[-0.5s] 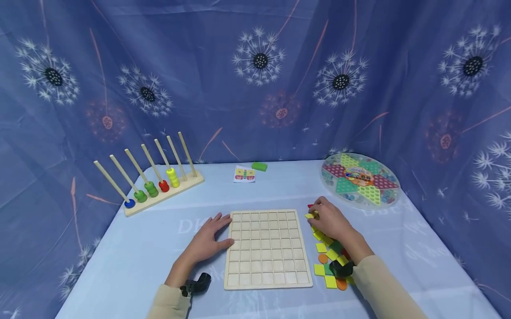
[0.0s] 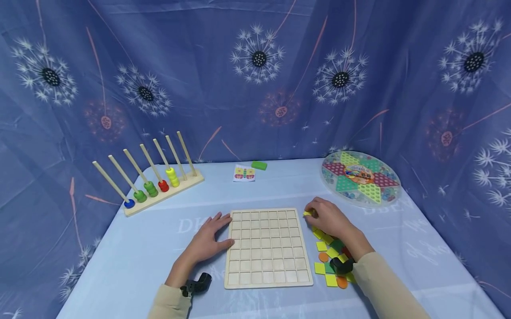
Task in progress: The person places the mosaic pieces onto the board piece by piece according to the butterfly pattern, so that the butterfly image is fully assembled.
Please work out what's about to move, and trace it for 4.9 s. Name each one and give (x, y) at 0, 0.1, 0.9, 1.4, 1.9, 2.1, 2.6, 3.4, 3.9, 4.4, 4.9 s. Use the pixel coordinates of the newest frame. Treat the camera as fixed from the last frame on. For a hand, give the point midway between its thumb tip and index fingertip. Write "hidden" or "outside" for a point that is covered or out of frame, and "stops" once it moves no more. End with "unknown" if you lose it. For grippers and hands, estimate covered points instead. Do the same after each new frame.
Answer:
yellow quarter-circle mosaic piece: (307, 214) (304, 213) (264, 218) (241, 223) (236, 223) stops
right hand: (305, 217) (303, 217) (263, 222) (240, 225) (234, 228) (235, 228) (239, 225) (298, 215) (315, 224) (322, 217) (339, 216)

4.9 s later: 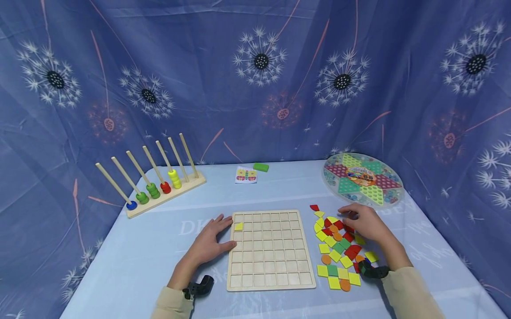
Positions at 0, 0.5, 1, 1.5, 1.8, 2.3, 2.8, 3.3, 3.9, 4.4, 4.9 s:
yellow square mosaic piece: (321, 236) (321, 236) (321, 236) (321, 235) (321, 235) (306, 225) (281, 223) (259, 223) (247, 226) stops
right hand: (342, 218) (347, 222) (328, 237) (321, 241) (321, 240) (306, 230) (280, 226) (258, 227) (246, 228) (252, 228) (286, 223)

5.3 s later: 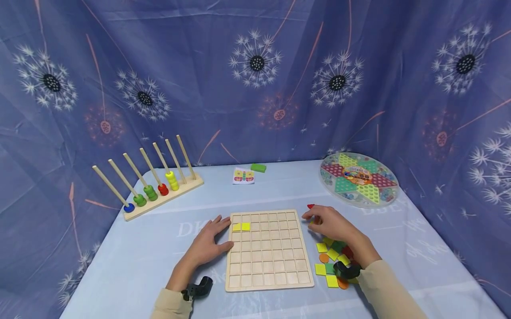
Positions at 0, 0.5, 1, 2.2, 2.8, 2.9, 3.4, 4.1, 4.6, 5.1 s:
yellow quarter-circle mosaic piece: (314, 225) (315, 225) hidden (293, 221) (261, 224) (258, 224) (255, 226) stops
right hand: (305, 226) (311, 228) (314, 218) (292, 225) (260, 227) (258, 227) (253, 229) (264, 228) (299, 218) (323, 219)

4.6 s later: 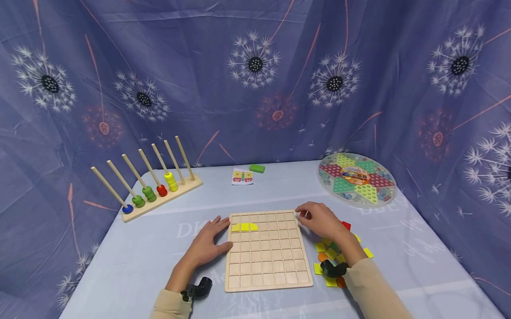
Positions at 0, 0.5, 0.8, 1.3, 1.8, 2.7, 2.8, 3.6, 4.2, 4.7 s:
orange round mosaic piece: (333, 234) (333, 234) (333, 234) (333, 234) (333, 234) (333, 234) (333, 234) (333, 234) (330, 230) (305, 223)
right hand: (298, 218) (321, 219) (328, 220) (342, 221) (351, 229) (328, 243) (325, 244) (332, 237) (328, 235) (304, 228)

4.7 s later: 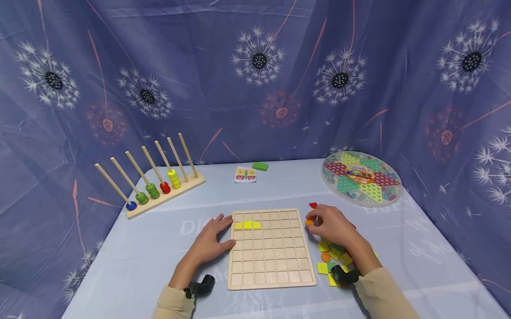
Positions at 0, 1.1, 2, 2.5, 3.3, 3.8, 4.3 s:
orange round mosaic piece: (309, 222) (266, 223) stops
right hand: (308, 227) (264, 227) (299, 223) (273, 230) (313, 217) (323, 217) (322, 218)

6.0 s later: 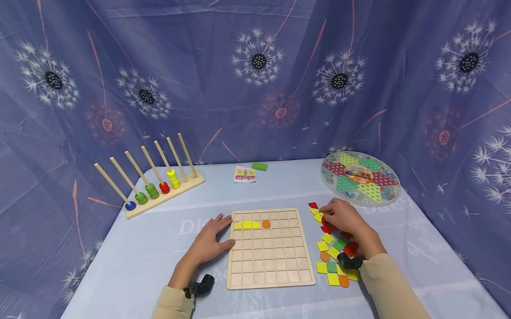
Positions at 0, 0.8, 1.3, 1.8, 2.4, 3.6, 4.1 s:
yellow quarter-circle mosaic piece: (321, 214) (313, 215) (307, 213) (283, 220) (275, 224) stops
right hand: (323, 216) (314, 216) (309, 215) (284, 223) (276, 227) (322, 244) (327, 240)

